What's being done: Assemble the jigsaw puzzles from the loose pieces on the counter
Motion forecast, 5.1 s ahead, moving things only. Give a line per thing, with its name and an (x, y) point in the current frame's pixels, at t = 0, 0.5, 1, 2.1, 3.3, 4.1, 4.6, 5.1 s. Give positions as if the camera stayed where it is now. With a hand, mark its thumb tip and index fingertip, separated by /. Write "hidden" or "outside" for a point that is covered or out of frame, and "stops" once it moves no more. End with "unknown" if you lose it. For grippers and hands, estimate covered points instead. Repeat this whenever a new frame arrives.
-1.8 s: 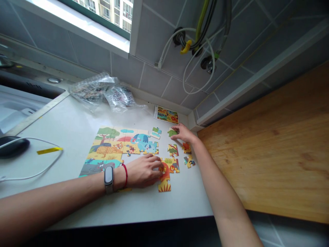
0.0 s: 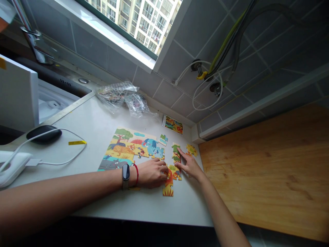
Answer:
green treetop puzzle piece: (176, 148) (176, 148) (175, 149) (175, 149) hidden (175, 146) (174, 146) (169, 144)
tree trunk puzzle piece: (176, 158) (175, 157) (175, 157) (175, 157) (175, 157) (176, 157) (174, 157) (170, 156)
left hand: (165, 182)/(163, 181) (165, 183)/(163, 181) (164, 183)/(163, 181) (164, 183)/(163, 181) (166, 174)/(162, 173) (161, 163)/(161, 152) stops
right hand: (175, 164)/(175, 149) (176, 158)/(172, 153) (166, 143)/(166, 135) (168, 141)/(167, 137) (160, 143)/(167, 146) (174, 152)/(174, 144) (172, 152)/(173, 143) (166, 150)/(167, 140)

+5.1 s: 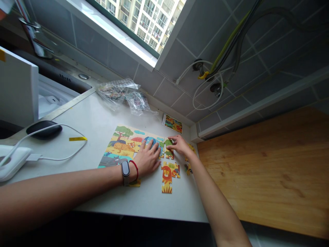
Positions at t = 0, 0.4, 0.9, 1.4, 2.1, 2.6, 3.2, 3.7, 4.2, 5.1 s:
left hand: (161, 161)/(161, 149) (161, 161)/(161, 149) (161, 161)/(161, 149) (161, 161)/(161, 149) (162, 161)/(161, 150) (161, 161)/(161, 149) (162, 162)/(163, 152) (163, 165)/(164, 152) (162, 164)/(164, 153) (174, 155)/(165, 151)
right hand: (166, 148)/(167, 138) (169, 147)/(171, 137) (170, 158)/(164, 149) (171, 159)/(165, 150) (170, 158)/(164, 151) (167, 154)/(163, 146) (166, 156)/(163, 145) (165, 146)/(160, 143) (192, 161)/(189, 159) (198, 164)/(195, 161)

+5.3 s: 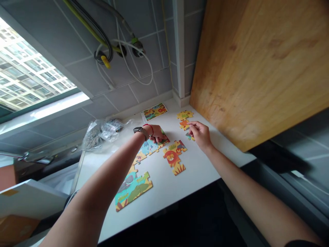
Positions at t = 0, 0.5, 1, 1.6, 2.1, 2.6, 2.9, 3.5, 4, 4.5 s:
joined lion puzzle section: (174, 156) (174, 156) (174, 156) (172, 160) (167, 163) (166, 160) (165, 160) (165, 160) (162, 158) (164, 159)
left hand: (168, 141)/(160, 142) (166, 137)/(164, 134) (149, 184)/(149, 182) (163, 181)/(164, 164) (160, 177)/(160, 164) (152, 164)/(151, 152) (159, 163)/(155, 152) (156, 160)/(156, 152) (154, 160)/(156, 152) (159, 165)/(160, 154)
right hand: (190, 125)/(187, 125) (191, 125)/(189, 124) (184, 136)/(178, 135) (179, 154)/(171, 145) (174, 155)/(167, 149) (172, 154)/(166, 149) (167, 161)/(156, 147) (166, 159)/(158, 149) (165, 146)/(157, 141) (165, 146)/(167, 148)

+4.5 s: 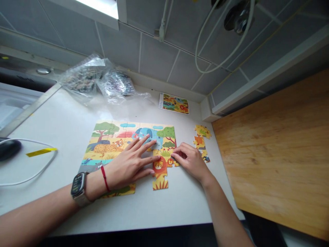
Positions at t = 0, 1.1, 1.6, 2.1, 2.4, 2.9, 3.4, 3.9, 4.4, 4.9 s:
orange lion body puzzle piece: (199, 142) (199, 142) (199, 142) (199, 142) (199, 142) (193, 141) (174, 176) (172, 179) (173, 178) (171, 183)
left hand: (154, 172)/(160, 158) (153, 169)/(160, 158) (152, 169)/(160, 158) (152, 169)/(159, 158) (152, 168)/(159, 157) (152, 168)/(159, 158) (153, 169)/(159, 157) (153, 168)/(159, 157) (153, 168)/(159, 157) (153, 163)/(155, 156)
right hand: (172, 153)/(173, 156) (171, 153)/(172, 155) (171, 154)/(171, 154) (195, 143)/(202, 138) (195, 144)/(201, 141) (195, 141)/(199, 136) (176, 178)/(178, 174) (172, 180)/(174, 168) (173, 180)/(173, 168) (172, 185)/(172, 170)

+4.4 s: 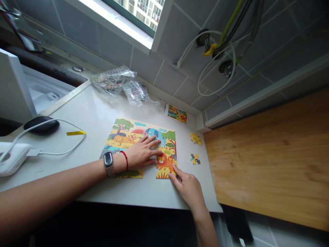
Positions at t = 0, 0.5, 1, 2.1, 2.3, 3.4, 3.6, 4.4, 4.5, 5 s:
yellow grass puzzle piece: (195, 138) (195, 138) (195, 138) (193, 136) (192, 136) (147, 156) (147, 154) (147, 161) (148, 161) (148, 170)
left hand: (157, 161)/(162, 154) (158, 157)/(159, 152) (175, 220)/(170, 209) (167, 209)/(167, 196) (166, 196)/(165, 182) (149, 137)/(156, 129) (144, 142)/(155, 130) (139, 152)/(154, 134) (139, 152)/(155, 135) (142, 156)/(157, 138)
right hand: (171, 173)/(172, 165) (171, 177)/(171, 166) (183, 156)/(185, 158) (189, 140)/(194, 136) (188, 139)/(194, 137) (148, 147)/(145, 147) (150, 149)/(147, 144) (143, 171)/(145, 156) (144, 169)/(147, 156) (148, 165)/(150, 163)

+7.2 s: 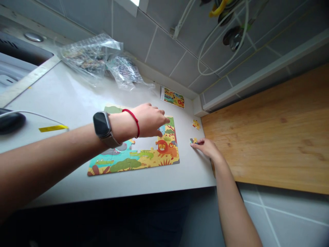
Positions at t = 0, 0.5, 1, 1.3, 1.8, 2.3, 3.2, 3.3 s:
yellow and gray puzzle piece: (194, 143) (185, 138) (159, 138) (155, 132) (156, 138) (143, 140) (143, 136) (143, 136)
left hand: (160, 136)/(165, 125) (154, 132)/(161, 123) (156, 130)/(154, 131) (153, 124)/(148, 128) (152, 130)/(144, 133) (141, 131)/(133, 135) (132, 139)/(135, 129) (133, 140)/(135, 129)
right hand: (191, 144)/(196, 144) (185, 139)/(189, 135) (162, 136)/(163, 134) (167, 125)/(167, 125) (166, 124)/(165, 126) (164, 126)/(162, 128) (145, 149)/(142, 146) (145, 149)/(142, 146)

